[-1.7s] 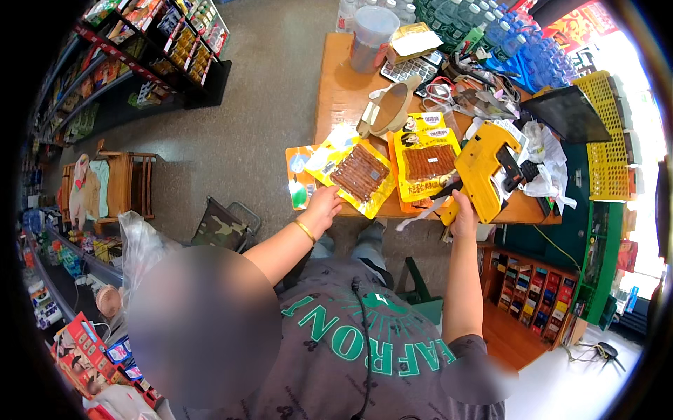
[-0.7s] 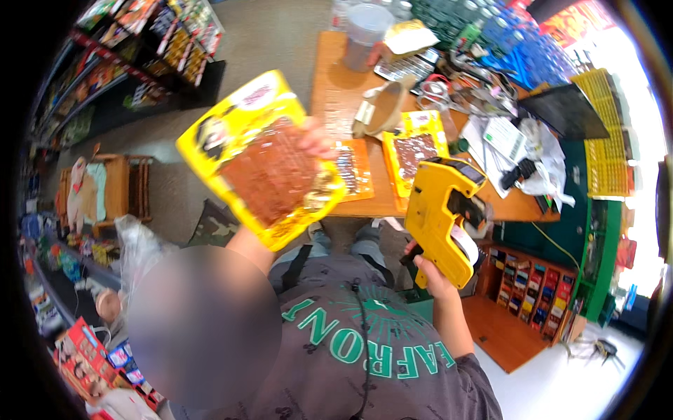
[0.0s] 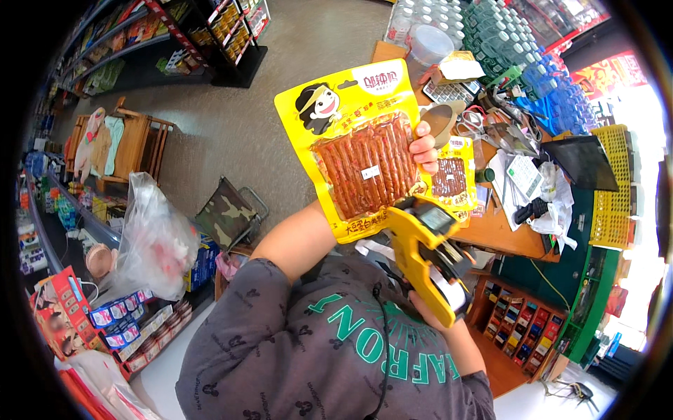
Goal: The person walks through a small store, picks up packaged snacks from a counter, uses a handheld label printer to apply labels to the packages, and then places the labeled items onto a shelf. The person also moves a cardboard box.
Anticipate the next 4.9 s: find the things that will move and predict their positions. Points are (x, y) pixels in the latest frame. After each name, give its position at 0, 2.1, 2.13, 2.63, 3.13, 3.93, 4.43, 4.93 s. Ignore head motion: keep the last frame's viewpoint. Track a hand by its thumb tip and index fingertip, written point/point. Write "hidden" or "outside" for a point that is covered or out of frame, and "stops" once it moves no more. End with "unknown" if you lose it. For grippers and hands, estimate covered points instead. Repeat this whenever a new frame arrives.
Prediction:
yellow price label gun: (429, 257) (491, 281) (493, 280) (483, 241) (480, 226) (375, 225) (371, 235) (531, 272)
yellow snack packet: (357, 152) (444, 197) (445, 194) (446, 204) stops
orange snack packet with green corner: (416, 175) (416, 175) (416, 175) (381, 169) (367, 133) (280, 158) (317, 156) (390, 224)
left hand: (399, 127)/(414, 135) (448, 192)/(462, 205) (442, 192)/(456, 206) (330, 202)/(331, 209) (316, 144)/(327, 139) (323, 86)/(343, 94) (342, 108)/(358, 110) (358, 156)/(365, 161)
right hand: (414, 293)/(411, 273) (460, 303)/(466, 290) (461, 303)/(467, 290) (454, 272)/(454, 262) (451, 263)/(453, 239) (373, 278)/(377, 251) (375, 282)/(383, 252) (503, 280)/(506, 278)

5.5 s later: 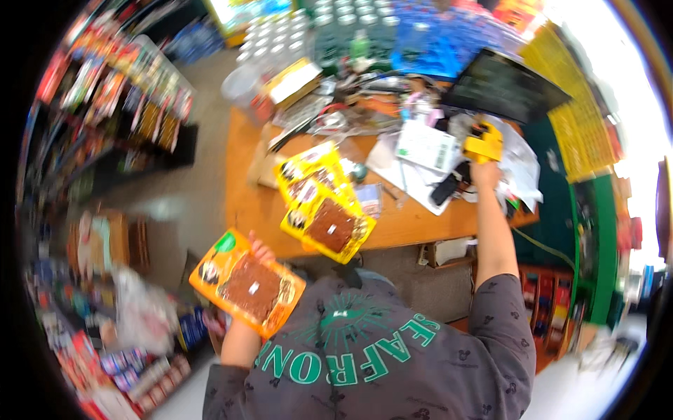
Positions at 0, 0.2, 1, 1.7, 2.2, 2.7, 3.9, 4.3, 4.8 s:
yellow snack packet: (329, 223) (329, 223) (331, 224) (327, 215) (314, 223) (348, 224) (163, 244) (144, 211) (109, 184)
orange snack packet with green corner: (248, 283) (260, 293) (276, 267) (268, 243) (272, 248) (271, 259) (161, 264) (139, 235) (91, 197)
stack of yellow and orange snack packets: (312, 174) (312, 174) (312, 174) (313, 166) (296, 170) (329, 158) (138, 228) (118, 179) (92, 164)
left hand: (245, 246)/(252, 234) (248, 265)/(258, 248) (247, 266)/(265, 249) (239, 244)/(263, 230) (259, 245)/(272, 239) (249, 265)/(264, 254) (164, 262)/(157, 257) (143, 227)/(148, 223) (91, 207)/(103, 189)
right hand: (476, 161)/(490, 164) (472, 155)/(488, 159) (341, 202)/(347, 197) (335, 185)/(349, 173) (323, 208)/(322, 192) (367, 206)/(358, 192) (166, 223)/(162, 220) (146, 191)/(145, 190) (112, 165)/(113, 165)

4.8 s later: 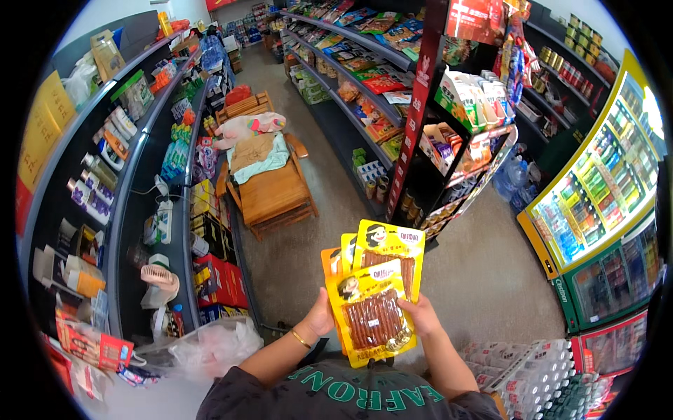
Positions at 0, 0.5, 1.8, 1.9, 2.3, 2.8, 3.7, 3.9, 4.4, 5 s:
yellow snack packet: (371, 314) (325, 208) (309, 127) (306, 122) (293, 117) (296, 115) (299, 115) (298, 118) stops
stack of yellow and orange snack packets: (387, 249) (343, 167) (327, 107) (321, 103) (314, 110) (319, 108) (319, 107) (318, 106) (311, 108) (312, 107)
clear packet of brown snacks: (419, 144) (419, 144) (419, 144) (419, 144) (429, 128) (429, 130) (436, 132) (428, 129) (444, 136) (418, 113)
left hand: (316, 281)/(352, 278) (315, 190)/(325, 188) (301, 122)/(312, 125) (296, 118)/(308, 121) (285, 115)/(296, 119) (289, 112)/(298, 116) (292, 113)/(302, 117) (290, 116)/(299, 120) stops
right hand: (398, 301)/(397, 289) (350, 197)/(353, 189) (351, 103)/(349, 108) (359, 109)/(361, 114) (422, 126)/(435, 130) (429, 124)/(443, 127) (417, 120)/(417, 124) (425, 118)/(433, 123) (446, 128)/(458, 131) (421, 110)/(424, 113)

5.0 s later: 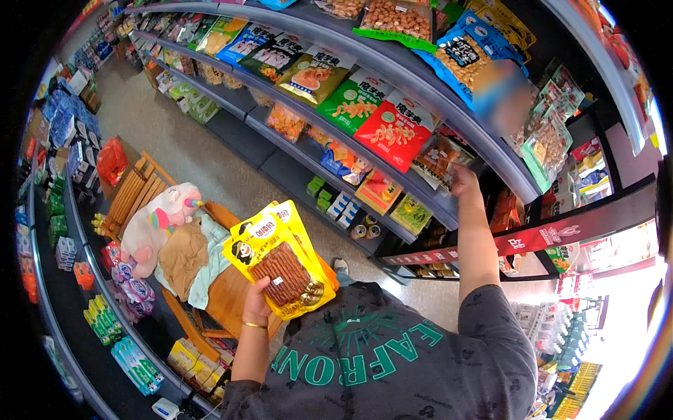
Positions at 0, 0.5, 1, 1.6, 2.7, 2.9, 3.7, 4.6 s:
yellow snack packet: (278, 270) (279, 270) (282, 270) (350, 258) (465, 190) (461, 187) (467, 185) (468, 179)
stack of yellow and orange snack packets: (289, 225) (288, 221) (290, 221) (319, 231) hidden hidden hidden hidden
left hand: (268, 278)/(276, 261) (270, 278)/(275, 263) (273, 278)/(279, 264) (339, 259)/(342, 243) (337, 256)/(347, 257) (340, 254)/(350, 256) (329, 259)/(339, 261) (331, 264)/(341, 267)
right hand: (451, 161)/(449, 158) (446, 163)/(444, 156) (446, 169)/(465, 164) (363, 265)/(358, 243) (484, 184)/(494, 178) (479, 180)/(486, 178) (453, 201)/(481, 190) (458, 205)/(471, 184)

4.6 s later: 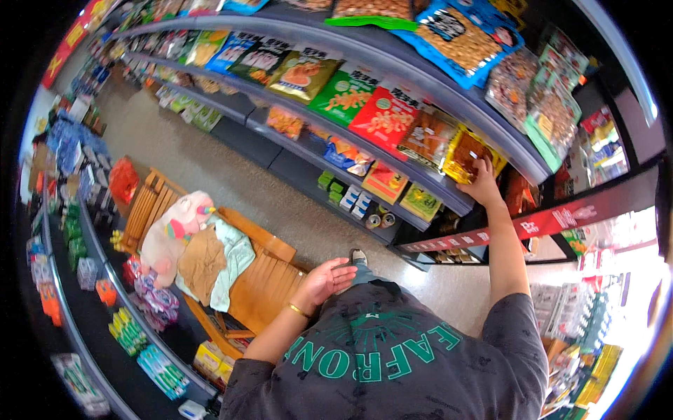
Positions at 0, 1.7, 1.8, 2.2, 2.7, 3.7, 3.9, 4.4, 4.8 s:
yellow snack packet: (471, 157) (460, 176) (460, 176) (460, 176) (460, 176) hidden hidden hidden hidden
right hand: (463, 187)/(476, 162) (378, 200)/(379, 182) (377, 195)/(378, 177) (365, 172)/(369, 157) (318, 149)/(323, 139) (204, 109)/(206, 107) (161, 102)/(161, 100) (122, 100)/(122, 99) (115, 96)/(116, 96)

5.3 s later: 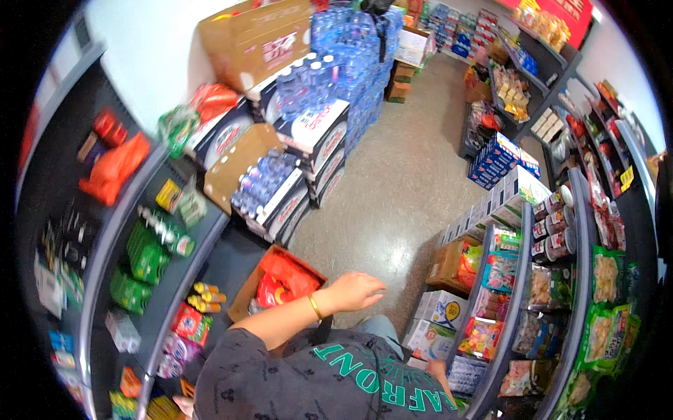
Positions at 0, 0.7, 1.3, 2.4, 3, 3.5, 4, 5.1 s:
open white cardboard box: (411, 47) (411, 47) (411, 47) (411, 47) (408, 45) (414, 45) (434, 51) (450, 33)
left hand: (378, 298)/(382, 289) (429, 160)/(429, 157) (442, 99)/(443, 100) (436, 53)/(434, 55) (403, 38)/(401, 45) (408, 44)/(409, 46) (424, 42)/(425, 44) (432, 26)/(437, 30)
right hand: (425, 354)/(424, 356) (470, 196)/(468, 200) (454, 195)/(455, 201) (468, 146)/(469, 149) (440, 46)/(439, 49) (429, 46)/(429, 50) (449, 56)/(449, 59) (471, 38)/(469, 39)

